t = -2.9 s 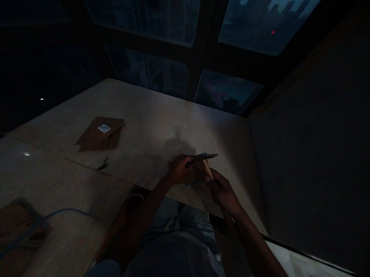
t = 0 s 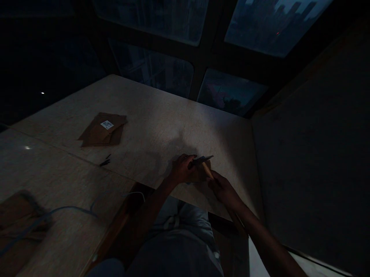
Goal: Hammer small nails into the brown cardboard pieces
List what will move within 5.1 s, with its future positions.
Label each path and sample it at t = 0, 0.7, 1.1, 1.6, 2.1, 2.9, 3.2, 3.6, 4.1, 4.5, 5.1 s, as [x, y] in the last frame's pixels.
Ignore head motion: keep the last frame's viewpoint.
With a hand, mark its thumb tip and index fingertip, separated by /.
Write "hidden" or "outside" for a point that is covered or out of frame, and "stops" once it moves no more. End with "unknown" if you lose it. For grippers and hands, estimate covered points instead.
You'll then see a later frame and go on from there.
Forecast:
wooden-handled hammer: [209, 173] [216, 173] [216, 173] [209, 172] stops
left hand: [194, 166]/[196, 157] [193, 167]/[197, 160] [191, 166]/[195, 160] [193, 167]/[197, 163] [194, 167]/[194, 165] [193, 166]/[195, 165] [192, 164]/[196, 164] [193, 167]/[193, 158] [194, 166]/[193, 164] stops

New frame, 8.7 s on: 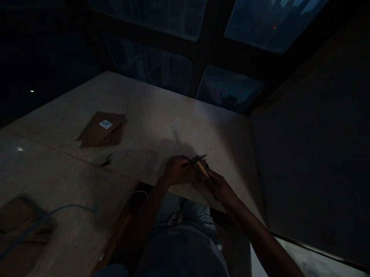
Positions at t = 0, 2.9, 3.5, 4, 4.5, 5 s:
wooden-handled hammer: [203, 171] [206, 174] [213, 184] [220, 188] [231, 195] [230, 193]
brown cardboard piece: [187, 174] [188, 176] [187, 179] [190, 178] [197, 186] [197, 175]
left hand: [190, 165]/[192, 166] [190, 167]/[192, 165] [185, 171]/[188, 171] [187, 170]/[189, 170] [194, 176]/[195, 176] [195, 166]/[197, 166]
right hand: [203, 177]/[199, 175] [203, 178]/[199, 175] [211, 188]/[206, 180] [218, 193]/[213, 185] [228, 201]/[223, 191] [227, 197]/[222, 190]

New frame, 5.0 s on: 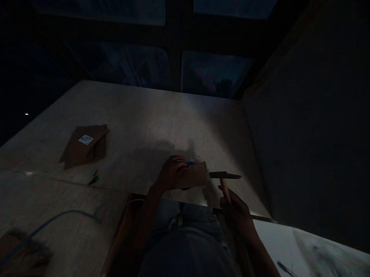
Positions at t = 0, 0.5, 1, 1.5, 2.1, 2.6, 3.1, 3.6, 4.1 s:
wooden-handled hammer: [225, 191] [211, 178] [201, 175] [198, 175] [203, 171] stops
brown cardboard piece: [190, 176] [189, 178] [187, 179] [188, 179] [184, 180] stops
right hand: [222, 197]/[218, 188] [209, 186]/[202, 176] [200, 182]/[193, 176] [196, 182]/[192, 177] [198, 175]/[197, 171] stops

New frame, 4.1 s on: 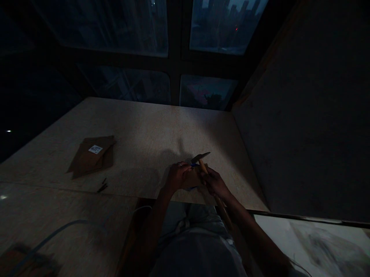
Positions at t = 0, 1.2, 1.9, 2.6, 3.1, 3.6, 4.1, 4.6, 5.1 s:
wooden-handled hammer: [205, 170] [217, 178] [218, 183] [217, 182] [223, 184] [220, 181] [217, 178] stops
left hand: [189, 169]/[193, 169] [170, 172]/[172, 167] [102, 195]/[105, 188] [136, 181]/[138, 176] [185, 167]/[189, 165] [186, 168]/[192, 166] [185, 169]/[192, 166] [188, 168]/[192, 165] [193, 166]/[197, 165]
right hand: [201, 172]/[200, 173] [213, 182]/[210, 175] [212, 190]/[213, 180] [213, 188]/[212, 180] [218, 190]/[217, 181] unknown

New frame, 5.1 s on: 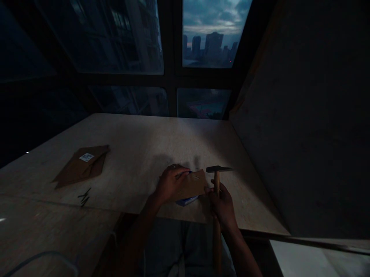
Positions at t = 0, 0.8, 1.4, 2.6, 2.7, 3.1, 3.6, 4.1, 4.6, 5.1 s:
wooden-handled hammer: [217, 185] [217, 186] [217, 186] [207, 183] [208, 182] [207, 181] [211, 175] [205, 179] stops
left hand: [186, 172]/[190, 171] [187, 175]/[191, 173] [188, 175]/[190, 173] [188, 178]/[190, 167] [188, 178]/[189, 167] [187, 178]/[189, 168] [187, 179]/[190, 169] [188, 179]/[190, 168] [178, 183]/[180, 173] [183, 183]/[186, 178]
right hand: [206, 187]/[210, 182] [208, 187]/[210, 183] [208, 187]/[210, 184] [207, 188]/[205, 193] [207, 186]/[206, 193] [203, 185]/[203, 190] [206, 180]/[204, 183] [203, 182]/[202, 185] stops

